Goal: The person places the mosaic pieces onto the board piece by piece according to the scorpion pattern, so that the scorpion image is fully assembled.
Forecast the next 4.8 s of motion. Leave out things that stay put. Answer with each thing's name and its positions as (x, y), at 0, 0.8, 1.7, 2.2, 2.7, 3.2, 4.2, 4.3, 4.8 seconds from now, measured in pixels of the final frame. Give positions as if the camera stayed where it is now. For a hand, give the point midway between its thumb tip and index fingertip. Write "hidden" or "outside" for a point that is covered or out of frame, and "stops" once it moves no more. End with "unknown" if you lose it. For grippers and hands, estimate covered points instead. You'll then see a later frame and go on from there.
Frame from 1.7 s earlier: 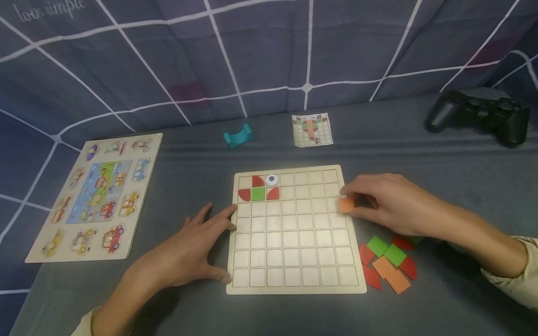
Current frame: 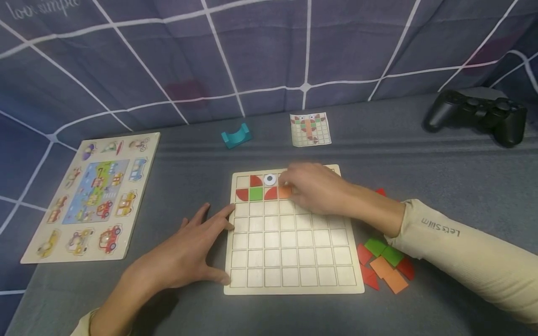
red quarter-circle tile: hidden hidden (391, 208) (392, 205) (392, 206) (389, 208) (335, 199) (324, 197) (300, 189)
right hand: (287, 195) (301, 193) (382, 213) (384, 207) (384, 205) (378, 208) (325, 197) (316, 195) (291, 186)

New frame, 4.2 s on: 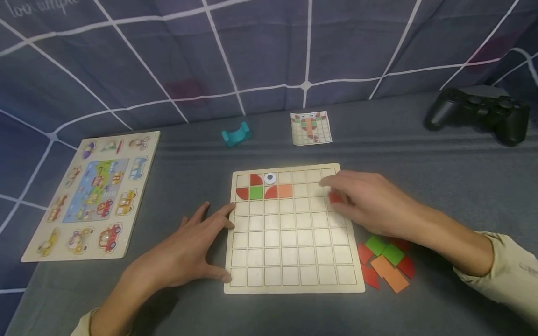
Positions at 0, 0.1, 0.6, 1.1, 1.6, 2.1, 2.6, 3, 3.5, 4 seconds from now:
red quarter-circle tile: (335, 198) (325, 196) (300, 188) stops
right hand: (326, 196) (316, 194) (292, 185) (293, 186) (296, 190) (299, 192) (334, 190) (382, 201) (410, 221) (407, 219)

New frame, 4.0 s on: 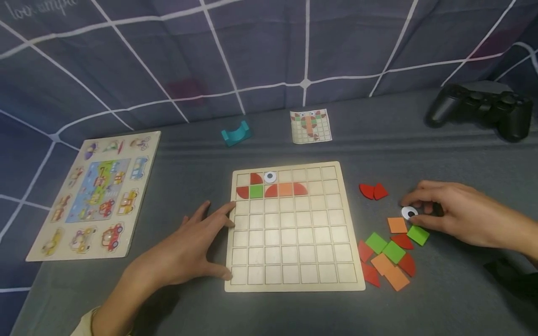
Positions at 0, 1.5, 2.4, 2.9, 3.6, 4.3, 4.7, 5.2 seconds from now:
round white eye tile: (409, 213) (349, 184) (299, 173) stops
right hand: (407, 217) (345, 189) (296, 175) (295, 176) (298, 172) (348, 188) (363, 198) (363, 198)

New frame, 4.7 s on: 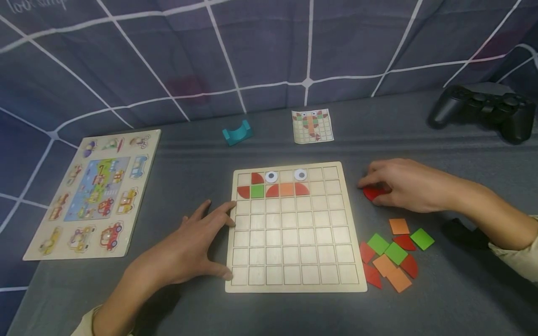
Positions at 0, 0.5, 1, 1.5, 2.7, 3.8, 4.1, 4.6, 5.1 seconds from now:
red quarter-circle tile: (370, 192) (368, 192) (366, 189) (331, 176) (316, 174) stops
right hand: (365, 198) (366, 199) (361, 193) (327, 179) (315, 175) (331, 176) (355, 193) (366, 244) (375, 245)

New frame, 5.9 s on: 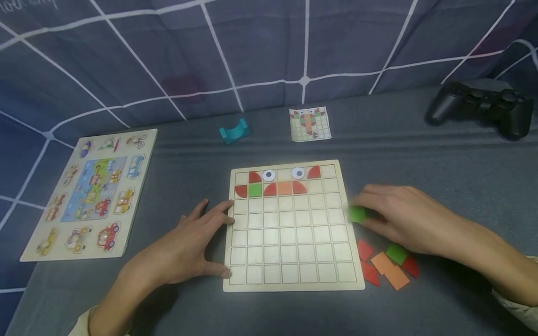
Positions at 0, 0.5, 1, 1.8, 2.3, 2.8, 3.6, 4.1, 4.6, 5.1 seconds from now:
green square tile: (357, 215) (322, 188) (317, 186) stops
red quarter-circle tile: (383, 193) (383, 193) (383, 193) (383, 193) (383, 193) (383, 193) (383, 193) (384, 199) (383, 196) (357, 190)
right hand: (356, 221) (319, 189) (316, 185) (314, 186) (314, 186) (319, 185) (377, 201) (378, 204) (379, 202) (351, 195)

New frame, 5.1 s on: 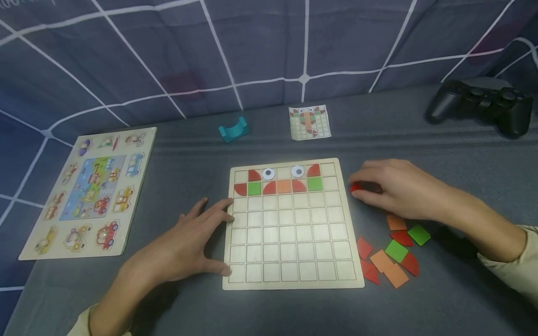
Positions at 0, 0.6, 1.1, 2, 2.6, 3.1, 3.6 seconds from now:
red quarter-circle tile: (356, 189) (333, 178) (331, 180) stops
right hand: (351, 193) (328, 181) (332, 183) (329, 184) (344, 199) (386, 225) (418, 242)

